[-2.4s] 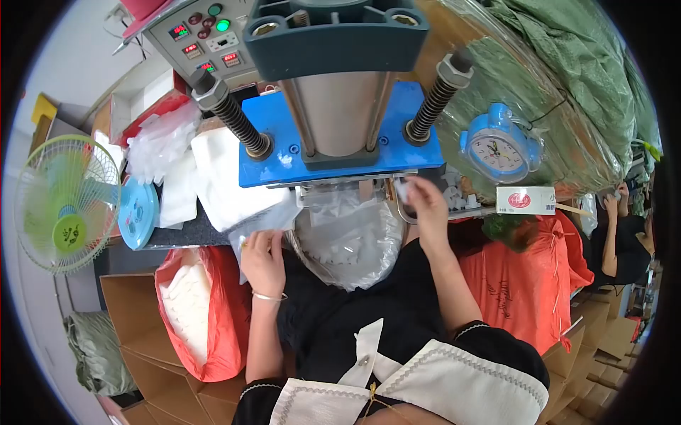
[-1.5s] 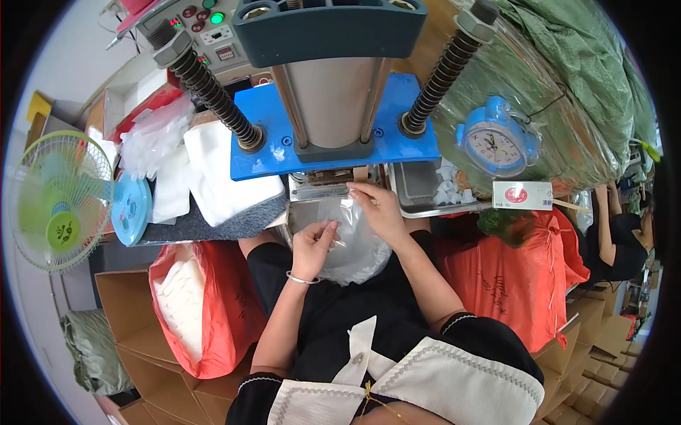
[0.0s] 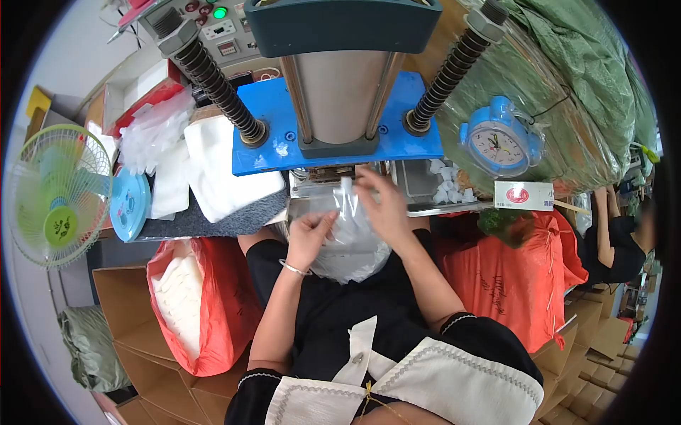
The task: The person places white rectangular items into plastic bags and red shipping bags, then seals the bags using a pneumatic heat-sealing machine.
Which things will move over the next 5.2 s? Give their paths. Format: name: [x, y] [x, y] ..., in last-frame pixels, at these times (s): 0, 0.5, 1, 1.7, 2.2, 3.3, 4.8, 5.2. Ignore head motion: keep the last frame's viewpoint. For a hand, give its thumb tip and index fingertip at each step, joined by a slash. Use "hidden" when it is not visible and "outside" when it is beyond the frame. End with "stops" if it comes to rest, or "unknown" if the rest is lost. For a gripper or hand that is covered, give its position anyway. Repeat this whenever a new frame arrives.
clear plastic pouch: [340, 216] [331, 194] [331, 194] hidden hidden hidden hidden hidden
clear plastic pouch: hidden [254, 194] [343, 220] [344, 215] [332, 201] hidden hidden hidden
clear plastic pouch: hidden hidden hidden hidden [253, 194] [333, 200] hidden hidden
small white plastic spout: hidden hidden hidden hidden hidden hidden [377, 184] [351, 195]
left hand: [332, 214]/[335, 221] [285, 204]/[254, 183] [335, 238]/[325, 240] [335, 220]/[339, 224] [285, 201]/[258, 183] [321, 198]/[302, 199] [336, 226]/[337, 229] [344, 228]/[341, 230]
right hand: [360, 189]/[362, 175] [413, 172]/[413, 159] [363, 191]/[356, 187] [362, 190]/[364, 181] [414, 174]/[410, 161] [413, 159]/[412, 140] [387, 167]/[367, 175] [356, 192]/[350, 185]

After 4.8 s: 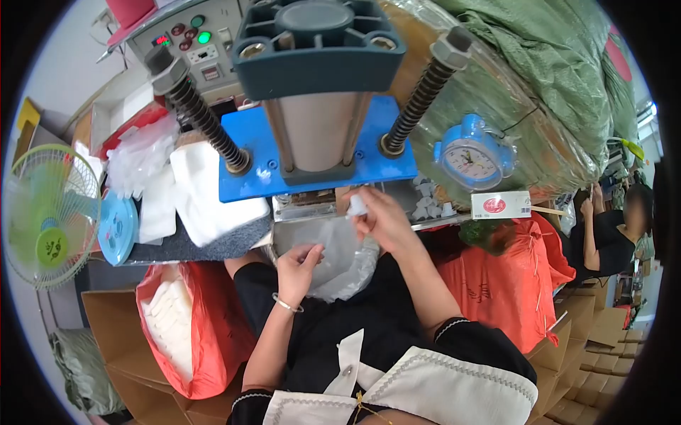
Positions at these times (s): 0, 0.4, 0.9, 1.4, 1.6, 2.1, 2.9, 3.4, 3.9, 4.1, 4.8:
clear plastic pouch: [332, 242] [325, 240] [315, 218] [318, 228] [318, 228] hidden hidden hidden hidden hidden hidden
clear plastic pouch: hidden hidden hidden [237, 238] [237, 244] [321, 240] [303, 230] hidden hidden hidden hidden
clear plastic pouch: hidden hidden hidden hidden hidden hidden [234, 232] [310, 239] [319, 240] [323, 241] [317, 222]
small white plastic spout: [356, 205] [332, 217] hidden hidden hidden hidden hidden hidden hidden hidden hidden
small white plastic spout: hidden hidden hidden hidden [388, 194] [325, 215] hidden hidden hidden hidden hidden
small white plastic spout: hidden hidden hidden hidden hidden hidden hidden [320, 209] [328, 214] [334, 215] hidden
left hand: [319, 247]/[320, 250] [328, 248]/[325, 250] [313, 215]/[315, 224] [280, 246]/[264, 224] [253, 244]/[249, 246] [318, 244]/[320, 245] [275, 234]/[244, 219] [303, 247]/[300, 249] [321, 247]/[319, 248] [317, 246]/[316, 249] [307, 221]/[297, 226]
right hand: [366, 188]/[347, 197] [337, 214]/[331, 207] [385, 181]/[381, 173] [387, 178]/[388, 169] [389, 189]/[390, 182] [330, 218]/[323, 208] [392, 176]/[394, 171] [337, 218]/[331, 208] [327, 214]/[327, 207] [338, 206]/[338, 198] [391, 189]/[386, 174]

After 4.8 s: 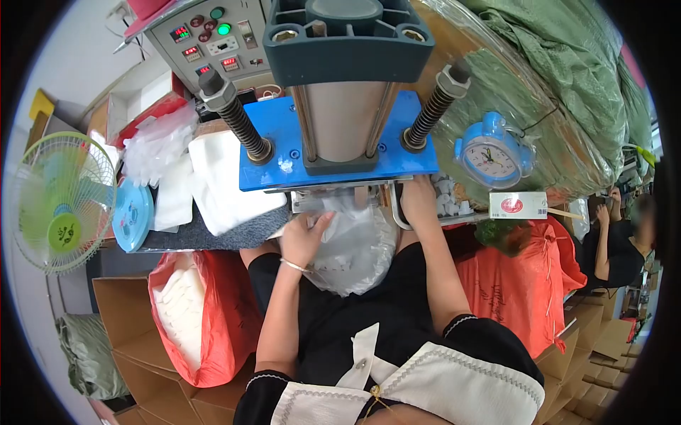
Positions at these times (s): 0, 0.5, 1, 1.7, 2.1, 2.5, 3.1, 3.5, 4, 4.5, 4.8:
clear plastic pouch: hidden [269, 238] [339, 232] [331, 211] [331, 211] hidden hidden hidden hidden hidden hidden
clear plastic pouch: hidden hidden hidden [258, 212] [318, 236] [337, 231] [331, 212] [331, 212] hidden hidden hidden
clear plastic pouch: hidden hidden hidden hidden hidden hidden [257, 209] [335, 233] [343, 228] [329, 212] [329, 212]
clear plastic pouch: hidden hidden hidden hidden hidden hidden hidden hidden hidden [253, 206] [315, 235]
small white plastic spout: hidden [402, 194] [346, 208] hidden hidden hidden hidden hidden hidden hidden hidden
small white plastic spout: hidden hidden hidden hidden [376, 206] [349, 203] hidden hidden hidden hidden hidden
small white plastic spout: hidden hidden hidden hidden hidden hidden hidden [374, 206] [346, 200] hidden hidden
left hand: [325, 214]/[315, 218] [280, 242]/[274, 243] [338, 238]/[336, 240] [292, 227]/[271, 207] [313, 251]/[306, 245] [336, 233]/[337, 237] [291, 223]/[262, 201] [323, 250]/[315, 250] [332, 232]/[335, 232] [283, 211]/[256, 191] [300, 246]/[292, 250]
right hand: [409, 185]/[406, 169] [402, 195]/[407, 187] [346, 213]/[341, 204] [415, 186]/[420, 175] [382, 211]/[377, 194] [354, 208]/[353, 193] [408, 187]/[411, 174] [377, 206]/[378, 194] [365, 200]/[366, 190] [414, 179]/[418, 175] [378, 210]/[374, 198]

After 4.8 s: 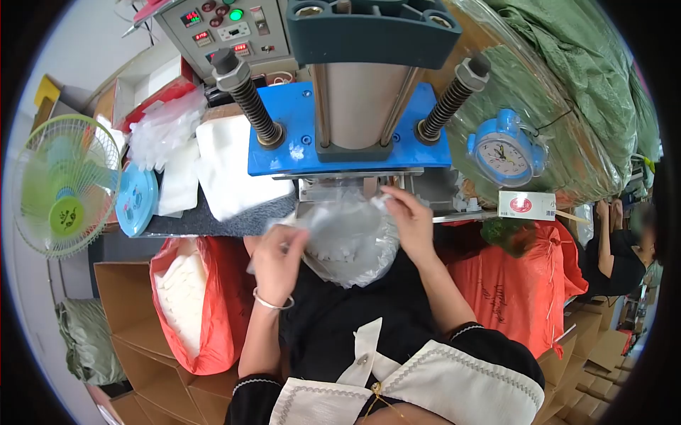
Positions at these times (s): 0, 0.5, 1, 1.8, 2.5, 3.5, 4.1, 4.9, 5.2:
clear plastic pouch: [322, 224] [350, 220] [344, 205] [339, 193] hidden hidden hidden hidden hidden
clear plastic pouch: hidden hidden hidden [347, 223] [352, 220] [370, 207] hidden hidden hidden
clear plastic pouch: hidden hidden hidden hidden hidden [301, 211] [346, 210] [342, 204] [342, 204]
clear plastic pouch: hidden hidden hidden hidden hidden hidden hidden [262, 221] [308, 231]
small white plastic spout: [380, 200] [362, 197] hidden hidden hidden hidden hidden hidden hidden
small white plastic spout: hidden hidden hidden [371, 212] [362, 194] hidden hidden hidden hidden
small white plastic spout: hidden hidden hidden hidden hidden [430, 183] [351, 181] stops
left hand: [306, 234]/[299, 238] [348, 226]/[346, 228] [336, 198]/[338, 206] [335, 238]/[327, 235] [346, 228]/[346, 229] [282, 224]/[276, 225] [343, 213]/[345, 216] [279, 219]/[277, 216] [308, 240]/[304, 236]
right hand: [387, 201]/[384, 190] [364, 196]/[362, 188] [408, 193]/[409, 180] [374, 205]/[378, 201] [366, 194]/[371, 191] [418, 185]/[422, 177] [388, 187]/[386, 178] [419, 176]/[425, 167] [399, 196]/[392, 198]

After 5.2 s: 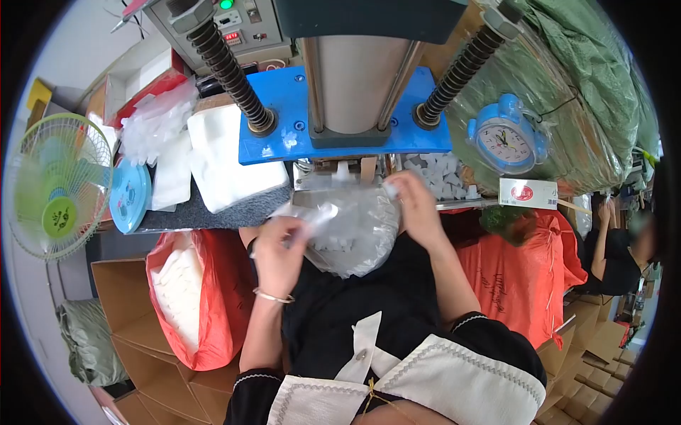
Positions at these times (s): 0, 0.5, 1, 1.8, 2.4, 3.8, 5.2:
clear plastic pouch: [303, 221] [342, 211] [341, 198] [334, 183] hidden hidden hidden
clear plastic pouch: hidden hidden hidden [332, 213] [341, 192] hidden hidden
clear plastic pouch: hidden hidden hidden hidden hidden [348, 213] [339, 187]
small white plastic spout: [390, 189] [358, 187] [340, 167] hidden hidden hidden hidden
small white plastic spout: hidden hidden hidden hidden hidden [362, 191] [342, 167]
left hand: [304, 230]/[299, 227] [336, 221]/[337, 222] [332, 196]/[335, 199] [324, 229]/[312, 229] [328, 187]/[328, 196] [341, 222]/[339, 223] [322, 231]/[312, 231]
right hand: [397, 183]/[390, 185] [363, 183]/[363, 180] [394, 167]/[396, 158] [370, 192]/[372, 171] [412, 164]/[414, 155] [367, 188]/[364, 185] [404, 183]/[403, 171]

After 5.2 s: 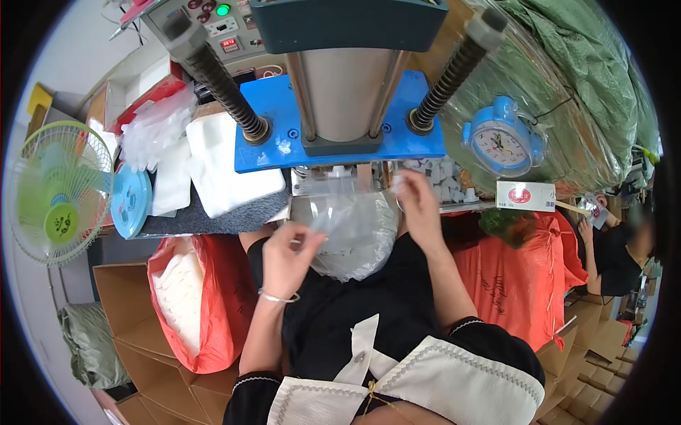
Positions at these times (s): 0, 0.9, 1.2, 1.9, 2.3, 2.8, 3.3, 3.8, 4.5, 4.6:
clear plastic pouch: [328, 220] [331, 199] [331, 199] hidden hidden hidden hidden hidden hidden hidden
clear plastic pouch: hidden [250, 185] [256, 212] [336, 197] [330, 195] [330, 195] hidden hidden hidden hidden
clear plastic pouch: hidden hidden hidden hidden [256, 194] [340, 219] [340, 197] [331, 198] hidden hidden
clear plastic pouch: hidden hidden hidden hidden hidden hidden hidden [256, 215] [347, 217] [345, 222]
small white plastic spout: hidden hidden [409, 181] hidden hidden [338, 174] hidden hidden hidden hidden
small white plastic spout: hidden hidden hidden hidden hidden hidden hidden [417, 171] [358, 192] [353, 200]
left hand: [319, 236]/[309, 236] [278, 181]/[251, 169] [272, 222]/[267, 225] [330, 188]/[331, 199] [291, 211]/[263, 187] [332, 227]/[327, 231] [327, 193]/[329, 201] [277, 223]/[273, 216] [336, 229]/[332, 231] [341, 229]/[338, 231]
right hand: [400, 188]/[399, 175] [409, 173]/[413, 163] [411, 176]/[410, 171] [406, 166]/[406, 161] [415, 160]/[416, 149] [360, 189]/[350, 180] [411, 181]/[409, 170] [409, 171]/[420, 160] [363, 194]/[364, 187] [357, 199]/[357, 191]

